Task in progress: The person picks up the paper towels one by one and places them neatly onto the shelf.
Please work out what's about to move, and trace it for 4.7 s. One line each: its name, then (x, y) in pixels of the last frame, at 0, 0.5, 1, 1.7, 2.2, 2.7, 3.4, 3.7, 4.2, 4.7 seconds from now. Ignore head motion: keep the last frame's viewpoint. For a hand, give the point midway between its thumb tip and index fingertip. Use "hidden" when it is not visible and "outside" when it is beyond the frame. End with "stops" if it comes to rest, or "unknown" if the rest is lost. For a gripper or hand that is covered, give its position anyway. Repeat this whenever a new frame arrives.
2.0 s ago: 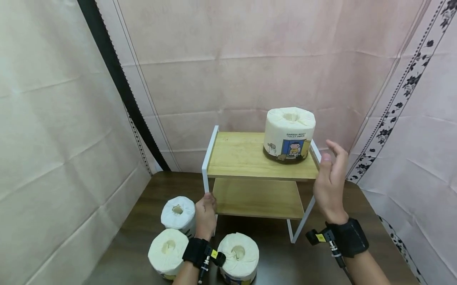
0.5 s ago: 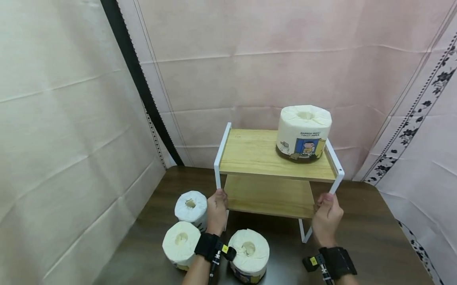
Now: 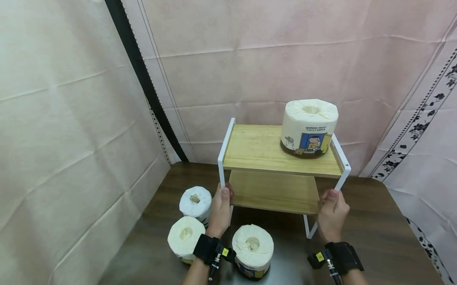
white-wrapped paper roll with black cartoon drawing: (196, 204) (196, 204) (196, 204) (198, 206) (197, 206) (192, 200) (194, 193) (194, 191) (191, 186) (192, 181)
left hand: (228, 188) (220, 182) (209, 193) (199, 210) (197, 206) (193, 199) (192, 192) (192, 186) (192, 182) (191, 177)

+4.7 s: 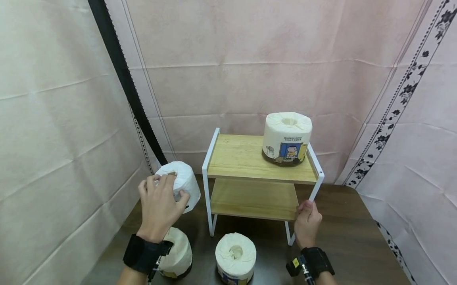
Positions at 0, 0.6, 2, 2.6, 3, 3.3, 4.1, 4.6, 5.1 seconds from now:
white-wrapped paper roll with black cartoon drawing: (179, 185) (178, 179) (176, 152) (183, 142) (192, 139) (204, 136) (233, 137) (236, 140) (239, 141)
left hand: (176, 184) (175, 176) (172, 147) (178, 137) (189, 134) (202, 132) (230, 133) (233, 135) (235, 135)

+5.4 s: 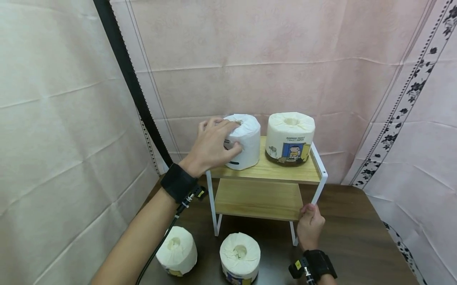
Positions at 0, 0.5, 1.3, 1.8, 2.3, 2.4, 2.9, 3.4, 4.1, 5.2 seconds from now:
left hand: (237, 135) (230, 135) (230, 137) (236, 134) (240, 138) (240, 137) (227, 134) (228, 137) (233, 135) (226, 139)

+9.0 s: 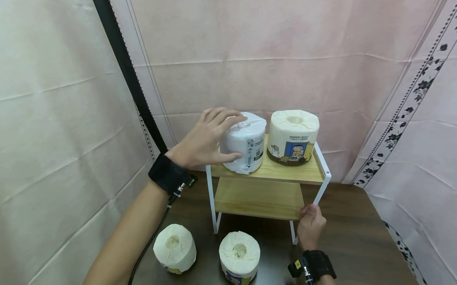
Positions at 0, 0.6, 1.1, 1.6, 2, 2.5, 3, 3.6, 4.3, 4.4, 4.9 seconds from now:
white-wrapped paper roll with black cartoon drawing: (243, 142) (244, 142) (243, 140) (239, 140) (239, 141) (237, 142) (237, 142) (235, 138) stops
left hand: (241, 138) (231, 140) (232, 140) (236, 138) (237, 137) (221, 137) (222, 139) (232, 140) (221, 137) stops

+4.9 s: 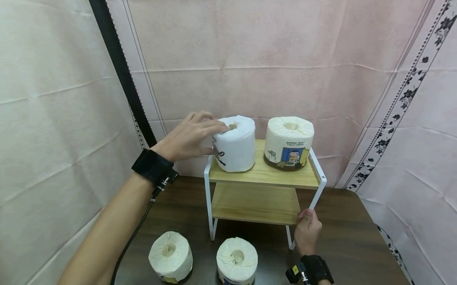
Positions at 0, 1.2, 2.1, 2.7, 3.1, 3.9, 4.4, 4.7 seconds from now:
left hand: (221, 143) (229, 144) (234, 141) (236, 141) (235, 142) (234, 143) (226, 146) (221, 153)

